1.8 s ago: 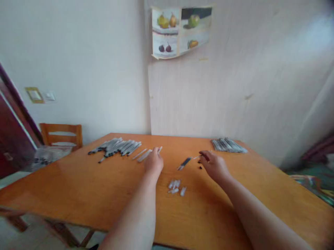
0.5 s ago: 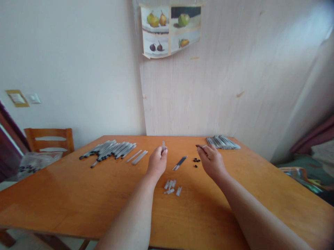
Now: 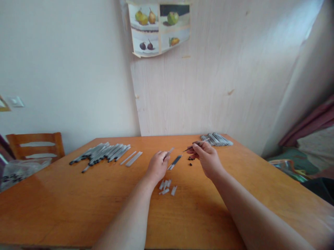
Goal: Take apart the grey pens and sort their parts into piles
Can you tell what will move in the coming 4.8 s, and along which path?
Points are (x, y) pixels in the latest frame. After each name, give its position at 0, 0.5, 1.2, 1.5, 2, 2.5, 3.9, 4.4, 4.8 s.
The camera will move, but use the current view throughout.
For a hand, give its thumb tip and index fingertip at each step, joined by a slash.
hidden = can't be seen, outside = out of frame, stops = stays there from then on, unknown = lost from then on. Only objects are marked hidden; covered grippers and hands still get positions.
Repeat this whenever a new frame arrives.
grey pen barrel: (168, 154) (171, 157) (174, 159) (175, 159) (174, 159) (174, 158) (175, 159) stops
thin ink refill: (195, 146) (195, 146) (189, 150) (183, 154) hidden hidden hidden hidden hidden
small black end plug: (190, 165) (190, 165) (190, 165) (190, 165) (190, 165) (190, 165) (185, 155) stops
left hand: (169, 157)/(171, 157) (173, 159)/(176, 157) (176, 162)/(179, 161) (176, 162)/(179, 162) (175, 161)/(178, 160) (173, 161)/(176, 159) (175, 162)/(178, 160) stops
right hand: (194, 144)/(193, 145) (194, 144)/(193, 145) (187, 150)/(186, 153) (186, 150)/(184, 153) (191, 148)/(189, 151) (194, 161)/(192, 161) (188, 157)/(186, 154) (187, 158)/(185, 156) (186, 159)/(185, 157)

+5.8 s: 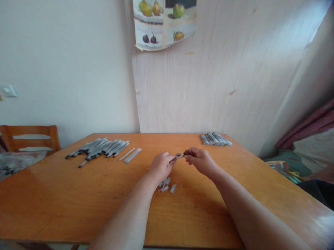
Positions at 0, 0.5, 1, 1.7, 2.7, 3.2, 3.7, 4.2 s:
small black end plug: (184, 156) (185, 157) (184, 155) (185, 155) (187, 154) (187, 153) (188, 152) (189, 150)
right hand: (186, 157)/(185, 157) (185, 154)/(189, 162) (186, 152)/(187, 158) (187, 153)/(188, 159) (187, 153)/(188, 157) (187, 150)/(189, 156) (189, 149)/(190, 155) (190, 147)/(191, 153)

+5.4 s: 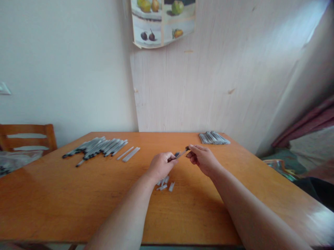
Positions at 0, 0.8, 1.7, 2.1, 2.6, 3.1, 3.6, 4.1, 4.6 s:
grey pen barrel: (178, 156) (167, 145) (159, 144) (160, 145) (165, 147) stops
small black end plug: (187, 149) (169, 134) (154, 133) (150, 136) (155, 137) (157, 138) (156, 140) stops
clear pen cap: (172, 187) (171, 188) (181, 167) (178, 162) (177, 160) stops
left hand: (178, 161)/(177, 162) (168, 150)/(168, 151) (165, 147)/(163, 148) (166, 147)/(164, 148) (170, 149)/(168, 150) (173, 150)/(171, 151) stops
right hand: (189, 146)/(188, 151) (174, 188)/(173, 185) (182, 170)/(182, 167) (178, 164)/(178, 166) (178, 162)/(179, 166) (178, 160)/(178, 165) stops

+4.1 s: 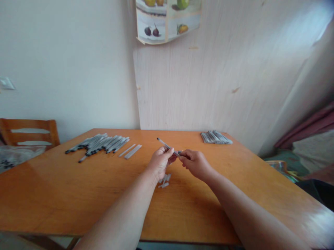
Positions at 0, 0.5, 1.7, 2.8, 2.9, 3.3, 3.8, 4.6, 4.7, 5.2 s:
grey pen barrel: (168, 147) (168, 147) (168, 147) (199, 136) (205, 134) (216, 137) (213, 136) stops
small black end plug: (158, 139) (158, 139) (156, 139) (192, 127) (197, 126) hidden hidden hidden hidden hidden
clear pen cap: (181, 157) (181, 158) (181, 155) (205, 143) (212, 141) hidden hidden hidden hidden hidden
left hand: (175, 149)/(173, 151) (175, 149)/(172, 151) (172, 146)/(170, 149) (163, 147)/(162, 153) (164, 147)/(162, 154) (164, 148)/(163, 154) stops
right hand: (181, 158)/(179, 161) (181, 157)/(179, 161) (182, 155)/(182, 159) (205, 143)/(205, 147) (210, 141)/(210, 145) (218, 142)/(218, 146) (214, 141)/(214, 143) (212, 140)/(214, 142) stops

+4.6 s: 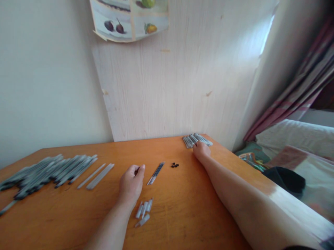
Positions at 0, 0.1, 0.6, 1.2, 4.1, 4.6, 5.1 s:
left hand: (145, 166)/(143, 174) (145, 166)/(143, 174) (145, 166)/(143, 174) (145, 166)/(143, 174) (144, 166)/(143, 171) (132, 163)/(131, 165) (89, 174)/(88, 175)
right hand: (195, 145)/(196, 147) (194, 145)/(196, 147) (193, 145)/(195, 148) (198, 144)/(197, 147) (193, 154)/(189, 151) (187, 155)/(184, 151) (186, 155)/(183, 152)

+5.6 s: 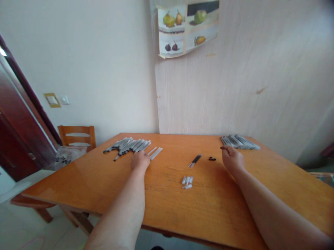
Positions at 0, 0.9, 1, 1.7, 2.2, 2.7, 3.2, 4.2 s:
grey pen barrel: (155, 153) (152, 153) (152, 153) (152, 145) (159, 145) (161, 145) (163, 145) (157, 151)
thin ink refill: hidden hidden (195, 161) (195, 161) (196, 161) (199, 164) (196, 169) (237, 150)
left hand: (149, 155)/(147, 156) (146, 156)/(145, 157) (146, 155)/(145, 156) (149, 147)/(149, 146) (156, 146)/(153, 146) (157, 145)/(153, 145) (156, 145)/(154, 145) (155, 147)/(156, 147)
right hand: (224, 151)/(221, 148) (224, 151)/(221, 149) (224, 151)/(221, 149) (204, 160)/(199, 159) (201, 164)/(196, 163) (202, 167)/(199, 169) (198, 169)/(198, 169) (229, 153)/(231, 152)

